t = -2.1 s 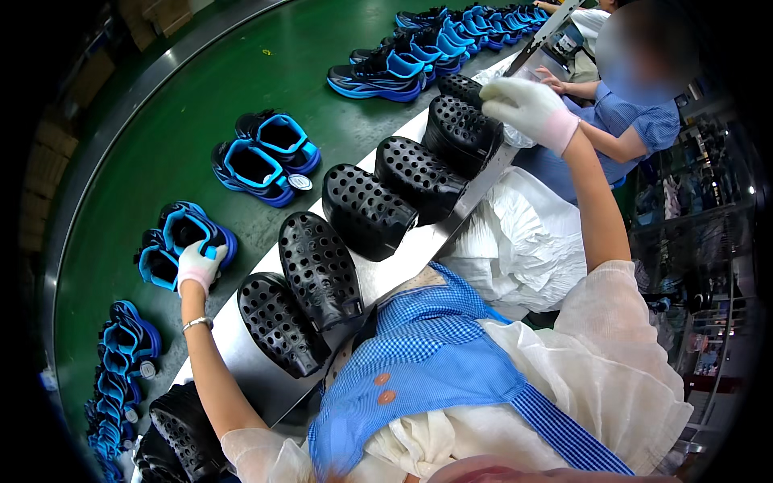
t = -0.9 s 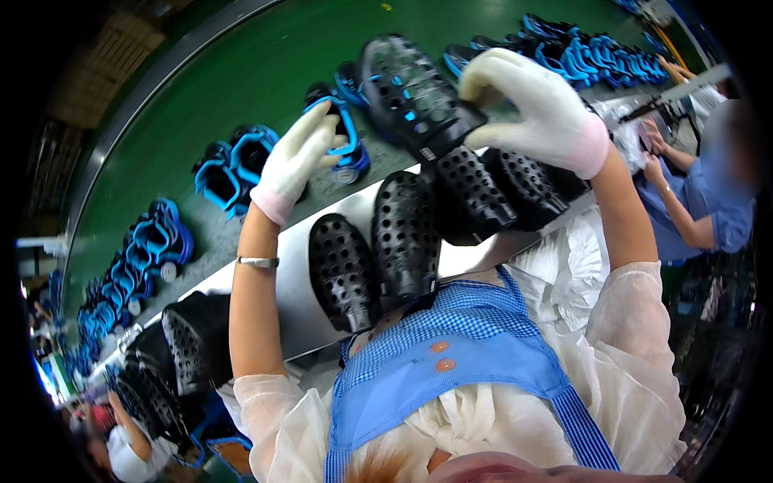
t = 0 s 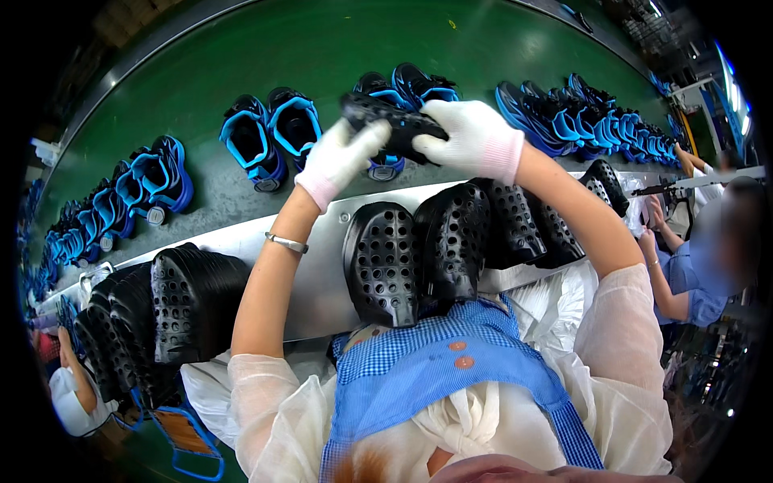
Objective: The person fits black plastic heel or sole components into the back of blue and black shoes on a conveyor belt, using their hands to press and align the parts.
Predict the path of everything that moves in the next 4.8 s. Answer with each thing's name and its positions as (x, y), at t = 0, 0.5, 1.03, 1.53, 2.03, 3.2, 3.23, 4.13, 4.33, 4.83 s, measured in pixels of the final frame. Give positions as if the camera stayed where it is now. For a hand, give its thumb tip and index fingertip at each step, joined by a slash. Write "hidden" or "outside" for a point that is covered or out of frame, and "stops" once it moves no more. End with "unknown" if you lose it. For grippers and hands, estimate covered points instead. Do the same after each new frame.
blue and black sneaker: (378, 106) (378, 114) (374, 117) (372, 118) (363, 120) (344, 122) (344, 120) (335, 115) stops
black perforated plastic insert: (608, 184) (608, 184) (608, 184) (608, 184) (608, 184) (620, 191) (621, 190) (635, 159) (547, 117) (407, 118)
left hand: (384, 129)/(373, 131) (403, 154)/(406, 144) (409, 171)/(398, 160) (407, 167)/(395, 164) (398, 169)/(386, 159) (354, 158)/(338, 142) (351, 157)/(338, 139) (391, 134)/(393, 108) (453, 118)/(455, 98) (399, 115)/(421, 111)
right hand: (419, 139)/(438, 136) (411, 114)/(429, 111) (393, 124)/(391, 121) (396, 124)/(391, 117) (390, 132)/(385, 126) (623, 214)/(632, 201) (623, 214)/(633, 201) (641, 186)/(655, 175) (585, 160)/(598, 126) (448, 144)/(468, 131)

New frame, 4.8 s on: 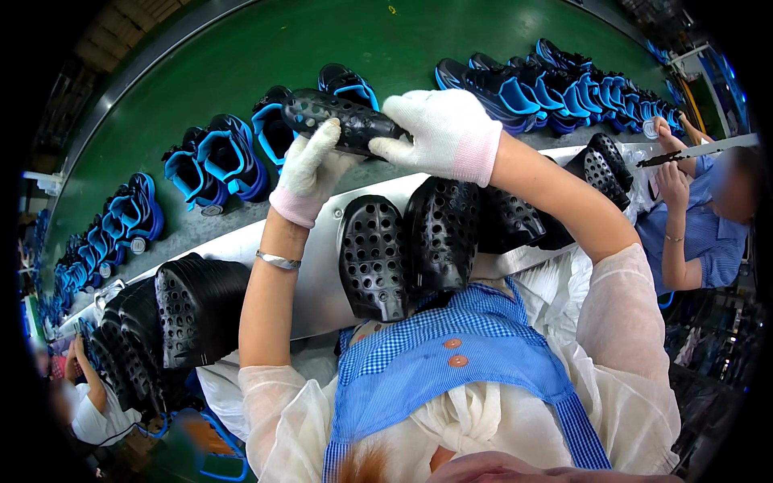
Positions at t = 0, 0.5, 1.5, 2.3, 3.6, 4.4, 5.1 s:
blue and black sneaker: (348, 93) (346, 100) (346, 110) (343, 114) (330, 113) stops
blue and black sneaker: (483, 93) (483, 93) (483, 93) (483, 93) (483, 93) (420, 107) (426, 89)
black perforated plastic insert: (342, 122) (383, 114) hidden hidden hidden hidden hidden
black perforated plastic insert: (600, 176) (600, 176) (600, 176) (600, 176) (611, 191) (622, 170) (416, 120)
left hand: (328, 123)/(355, 112) (381, 142)/(374, 123) (394, 148)/(373, 148) (386, 151)/(368, 146) (483, 133)/(480, 108) (433, 133)/(426, 114) (372, 55)/(400, 74)
right hand: (380, 142)/(406, 124) (397, 102)/(430, 100) (354, 114)/(362, 110) (360, 119)/(358, 113) (629, 225)/(637, 203) (639, 217)/(653, 192) (456, 145)/(470, 119)

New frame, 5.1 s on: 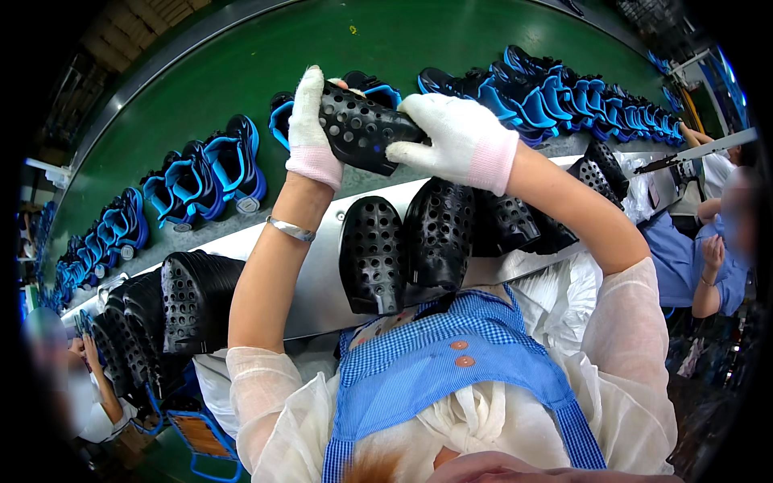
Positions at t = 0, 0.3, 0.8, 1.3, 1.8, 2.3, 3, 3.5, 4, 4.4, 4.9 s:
blue and black sneaker: (373, 93) (373, 93) (362, 107) (361, 110) (358, 118) (367, 119) (343, 107) stops
blue and black sneaker: (465, 94) (465, 94) (465, 94) (465, 94) (465, 94) (465, 94) (465, 94) (441, 115) (417, 109) (409, 102) (409, 102)
black perforated plastic insert: (364, 128) (395, 127) (379, 111) hidden hidden hidden hidden hidden hidden hidden hidden
black perforated plastic insert: (608, 167) (608, 167) (608, 167) (608, 167) (608, 167) (608, 167) (613, 174) (614, 175) (612, 174) (610, 170) (631, 168)
left hand: (310, 71)/(340, 85) (353, 106)/(368, 117) (381, 148)/(385, 128) (396, 153)/(384, 153) (387, 160)/(381, 157) (384, 152)/(372, 154) (413, 132)/(407, 103) (450, 137)/(444, 130) (401, 146)/(410, 123) (389, 144)/(397, 122) (392, 133)/(398, 115)
right hand: (395, 151)/(414, 123) (417, 134)/(443, 124) (387, 105)/(407, 100) (377, 116)/(375, 112) (380, 126)/(376, 121) (463, 125)/(473, 122) (619, 194)/(629, 182) (617, 195)/(627, 182) (616, 197)/(627, 181) (613, 195)/(624, 176) (632, 191)/(645, 177)

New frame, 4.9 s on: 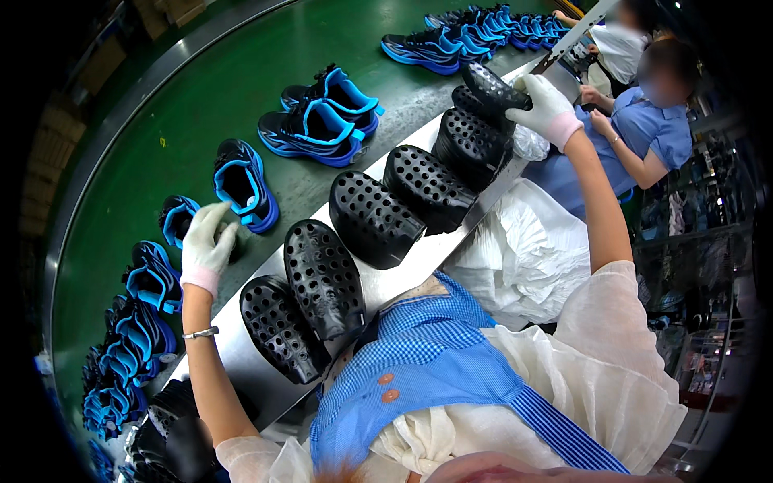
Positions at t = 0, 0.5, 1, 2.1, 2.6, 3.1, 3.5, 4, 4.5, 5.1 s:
blue and black sneaker: (245, 184) (245, 184) (245, 184) (240, 185) (239, 191) (251, 190) (231, 201) (208, 210) stops
blue and black sneaker: (310, 133) (310, 133) (310, 133) (310, 133) (310, 133) (310, 133) (310, 133) (315, 142) (293, 158) (273, 169)
black perforated plastic insert: (494, 89) (226, 205) (241, 208) hidden hidden hidden hidden hidden hidden hidden
black perforated plastic insert: (473, 139) (473, 139) (473, 139) (473, 139) (473, 139) (473, 139) (501, 135) (494, 133) (500, 106) (244, 171)
left hand: (231, 228)/(227, 206) (203, 210)/(221, 181) (243, 228)/(243, 215) (289, 212)/(280, 216) (292, 214)/(277, 222) (274, 215)/(260, 216) (251, 216)/(234, 181) (318, 177)/(312, 162) (291, 181)/(279, 174) (191, 141)/(219, 133)
right hand: (509, 112)/(517, 88) (260, 210)/(240, 171) (262, 209)/(275, 181) (256, 188)/(253, 184) (261, 191)/(257, 187) (327, 157)/(337, 146) (530, 146)/(528, 122) (523, 152)/(520, 127) (528, 136)/(531, 108) (275, 173)/(279, 137)

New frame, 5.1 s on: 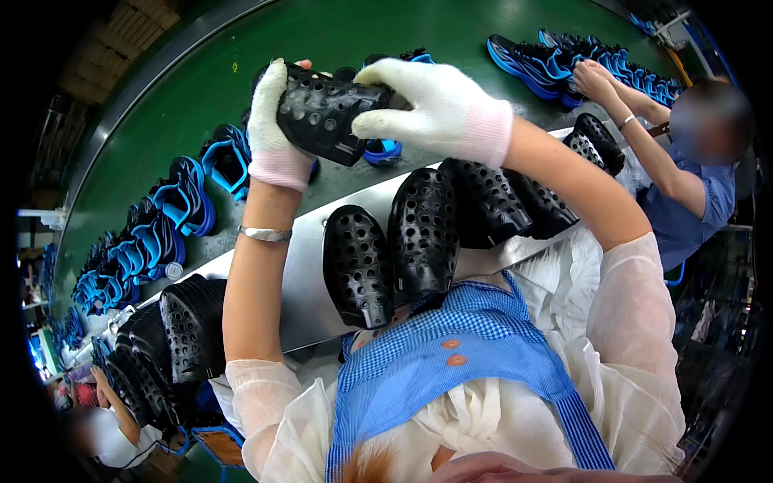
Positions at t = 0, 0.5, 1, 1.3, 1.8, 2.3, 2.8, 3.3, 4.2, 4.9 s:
blue and black sneaker: (372, 135) (372, 135) (369, 117) (359, 114) (353, 118) (351, 124) (344, 124) (315, 126) stops
blue and black sneaker: (405, 63) (405, 63) (405, 63) (405, 63) (405, 63) (405, 63) (405, 63) (405, 63) (405, 63) (375, 96)
black perforated plastic insert: (325, 112) (403, 122) (374, 113) hidden hidden hidden hidden hidden hidden hidden
black perforated plastic insert: (599, 140) (599, 140) (599, 140) (599, 140) (599, 140) (599, 140) (599, 140) (606, 153) (506, 99) (414, 124)
left hand: (276, 65)/(309, 65) (352, 91)/(329, 71) (358, 93)/(345, 89) (386, 149)/(384, 129) (403, 157)/(393, 142) (401, 156)/(390, 148) (362, 149)/(352, 152) (394, 131)/(402, 106) (452, 115)/(430, 74) (400, 145)/(395, 135)
right hand: (360, 128)/(374, 91) (418, 120)/(443, 108) (383, 115)/(393, 109) (376, 124)/(379, 116) (368, 124)/(377, 120) (380, 122)/(375, 119) (506, 104)/(504, 101) (615, 174)/(624, 160) (551, 132)/(564, 102) (438, 134)/(464, 127)

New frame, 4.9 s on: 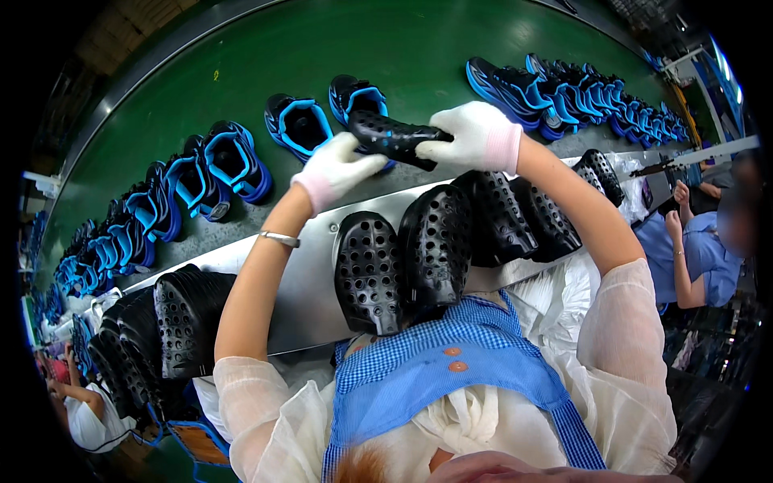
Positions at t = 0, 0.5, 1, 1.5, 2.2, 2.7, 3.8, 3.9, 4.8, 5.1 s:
blue and black sneaker: (360, 106) (358, 119) (350, 119) (362, 120) (360, 115) (361, 118) (355, 120) (358, 118) (360, 127) (352, 131)
black perforated plastic insert: (397, 138) (370, 119) hidden hidden hidden hidden hidden hidden hidden hidden
left hand: (381, 160)/(377, 149) (390, 156)/(384, 149) (400, 161)/(384, 162) (388, 181)/(388, 169) (381, 184)/(385, 170) (383, 185)/(384, 170) (383, 180)/(376, 174) (385, 178)/(378, 171) (381, 180)/(374, 173) (374, 177)/(368, 175)
right hand: (420, 150)/(449, 143) (374, 119)/(391, 113) (367, 122)/(368, 119) (363, 119)/(371, 121) (359, 120)/(368, 120) (357, 121)/(368, 121) (353, 127)/(363, 124) (354, 125)/(364, 123) (454, 134)/(456, 131) (569, 185)/(564, 180)

